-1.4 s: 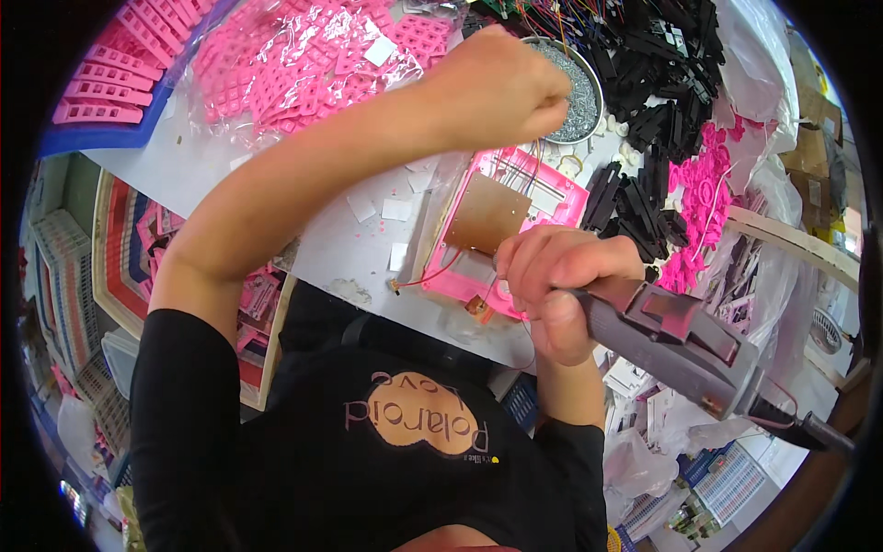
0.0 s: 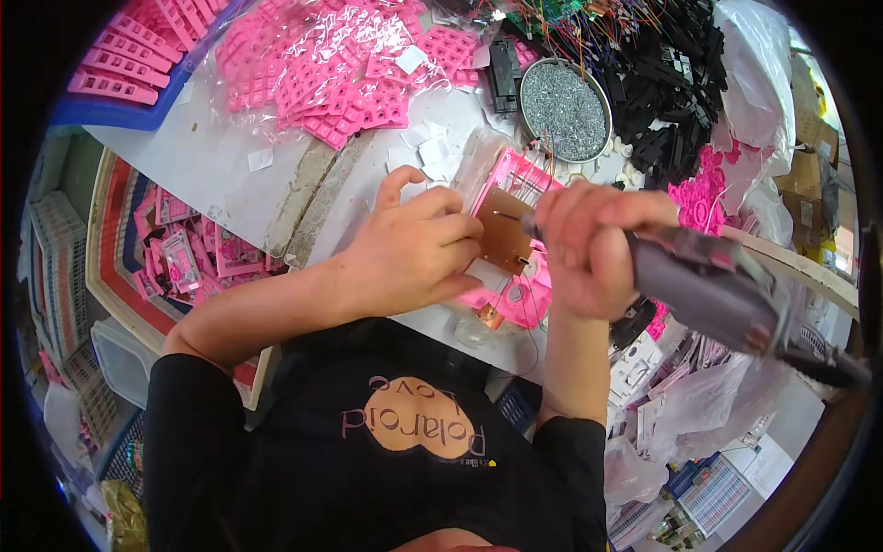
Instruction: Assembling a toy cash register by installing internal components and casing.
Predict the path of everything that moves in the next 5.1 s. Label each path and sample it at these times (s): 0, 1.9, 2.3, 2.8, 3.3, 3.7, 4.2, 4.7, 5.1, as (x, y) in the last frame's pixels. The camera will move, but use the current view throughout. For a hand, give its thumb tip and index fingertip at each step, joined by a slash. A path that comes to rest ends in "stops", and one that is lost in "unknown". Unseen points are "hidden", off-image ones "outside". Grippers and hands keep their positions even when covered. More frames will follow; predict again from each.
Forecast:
grey electric screwdriver: (690, 287) (778, 239) stops
small square brown circuit board with wires: (490, 317) (500, 289) (490, 293) (495, 287) (493, 288) (497, 285) (512, 273) stops
left hand: (465, 276)/(473, 255) (481, 284)/(484, 291) (470, 293)/(470, 290) (467, 293)/(471, 281) (472, 288)/(473, 287) (473, 286)/(469, 286) (480, 273)/(485, 260) (482, 282)/(486, 273) (482, 281)/(486, 269)
right hand: (602, 234)/(613, 211) (500, 290)/(500, 287) (492, 295)/(495, 289) (496, 290)/(498, 288) (494, 290)/(497, 288) (495, 288)/(499, 286) (511, 281)/(518, 270) (506, 279)/(509, 277) (503, 277)/(503, 276)

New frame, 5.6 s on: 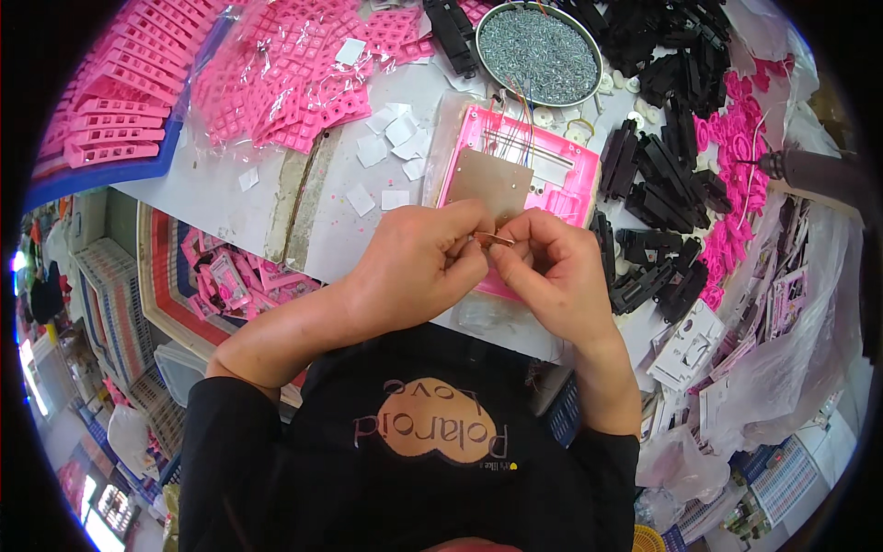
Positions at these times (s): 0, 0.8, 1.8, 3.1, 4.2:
small square brown circuit board with wires: (488, 240) (497, 237) (472, 259) (455, 244) (456, 243)
left hand: (471, 248)/(478, 241) (469, 256)/(471, 244) (470, 242)/(475, 235) (414, 271)/(421, 231) (447, 201)/(465, 153)
right hand: (496, 252)/(498, 250) (501, 254)/(506, 243) (482, 274)/(489, 261) (486, 288)/(469, 252) (502, 294)/(467, 250)

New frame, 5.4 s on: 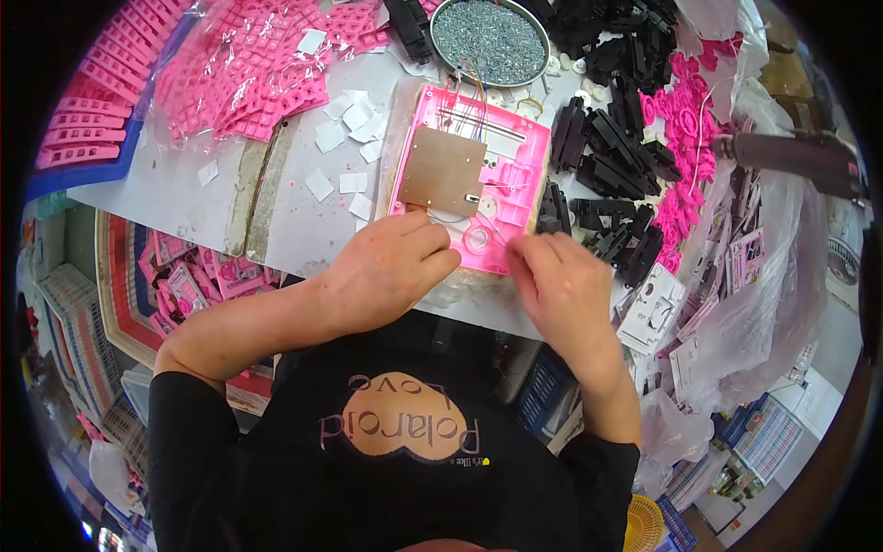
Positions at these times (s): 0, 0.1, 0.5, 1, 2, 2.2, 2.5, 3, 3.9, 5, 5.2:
left hand: (435, 273)/(448, 259) (437, 271)/(448, 260) (433, 272)/(456, 259) (438, 288)/(483, 268) (458, 89)/(449, 78) (464, 94)/(468, 76) (479, 117)/(479, 104) (469, 137)/(477, 122) (483, 157)/(482, 148) (475, 154)/(473, 145) (477, 149)/(475, 143)
right hand: (513, 259)/(519, 254) (504, 276)/(509, 270) (495, 275)/(502, 268) (499, 301)/(498, 260) (494, 130)/(498, 131) (502, 139)/(506, 139) (501, 133)/(507, 129) (490, 180)/(490, 147) (492, 195)/(499, 190) (503, 189)/(512, 182) (498, 168)/(505, 159)

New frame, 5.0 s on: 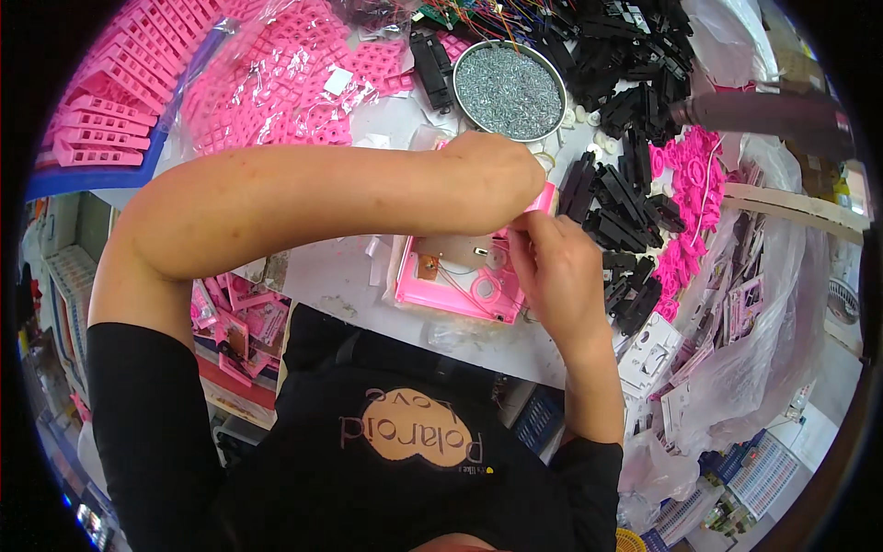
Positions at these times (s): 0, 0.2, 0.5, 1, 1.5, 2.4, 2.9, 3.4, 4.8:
left hand: (487, 205)/(486, 196) (489, 201)/(488, 194) (485, 200)/(483, 197) (490, 201)/(488, 200) (483, 206)/(480, 201) (476, 166)/(470, 159) (466, 201)/(469, 192) (458, 202)/(464, 191) (460, 209)/(463, 199)
right hand: (511, 242)/(520, 236) (508, 221)/(515, 214) (508, 223)/(514, 215) (514, 243)/(507, 223) (510, 255)/(503, 232) (508, 198)/(517, 183) (490, 225)/(488, 172) (496, 237)/(497, 182) (510, 257)/(513, 222)

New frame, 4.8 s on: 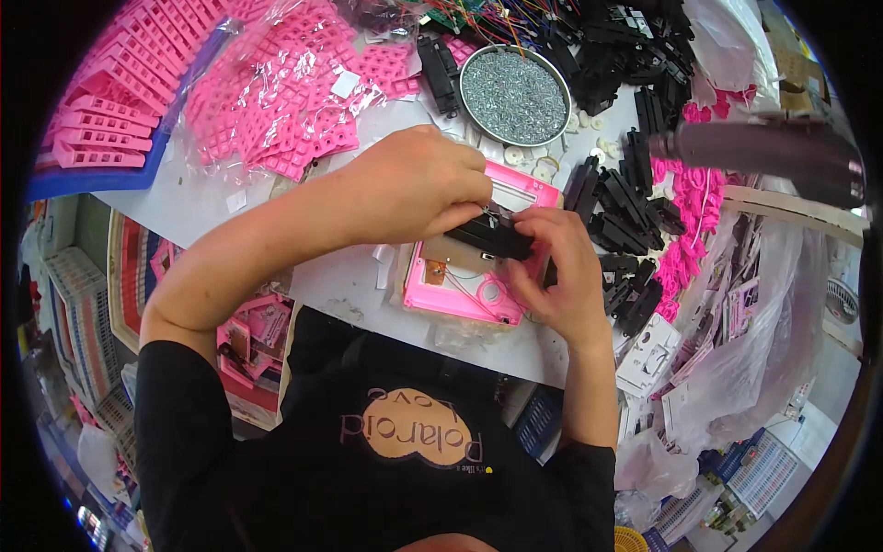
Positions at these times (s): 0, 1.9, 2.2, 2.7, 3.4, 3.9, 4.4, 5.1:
grey electric screwdriver: (766, 149) (766, 149) (712, 78) (706, 331) (677, 305) (654, 322) (769, 178) (769, 178)
long black plastic housing: (490, 235) (485, 237) (485, 237) (502, 235) (488, 240) (483, 238) (500, 225) (494, 184)
left hand: (469, 213)/(471, 204) (534, 90)/(518, 77) (530, 101)/(514, 95) (482, 251)/(484, 245) (461, 266)/(478, 215) (462, 266)/(473, 224) (471, 256)/(472, 182) (466, 249)/(482, 180)
right hand: (516, 261)/(521, 226) (754, 196)/(775, 164) (697, 70)/(690, 18) (652, 352)/(691, 260) (572, 272)/(595, 208) (495, 260)/(525, 229) (514, 252)/(512, 201) (525, 213)/(522, 179)

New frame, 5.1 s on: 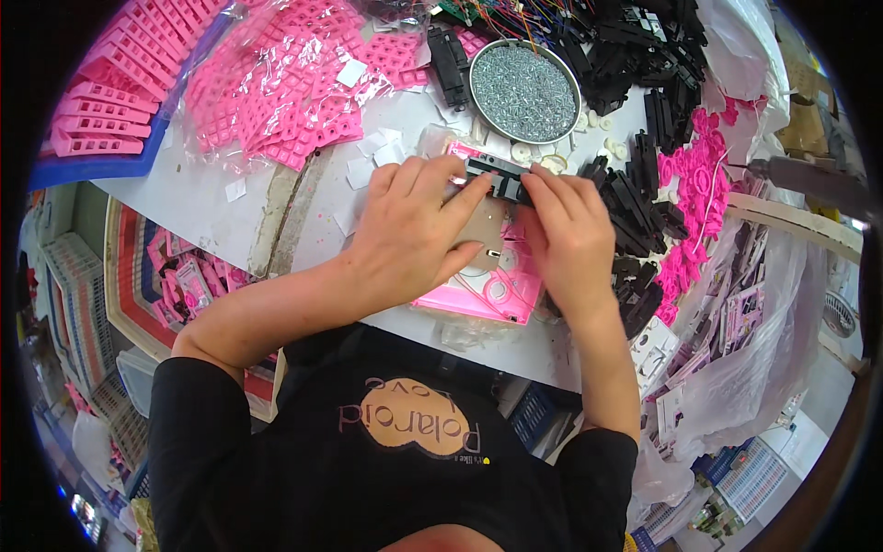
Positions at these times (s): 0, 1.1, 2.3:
grey electric screwdriver: (814, 179) (740, 201) (681, 178)
long black plastic housing: (499, 179) (516, 189) (525, 191)
left hand: (469, 245)/(488, 176) (523, 144)/(524, 136) (506, 207)/(525, 181)
right hand: (529, 211)/(529, 177) (696, 178)/(700, 104) (580, 149)/(602, 144)

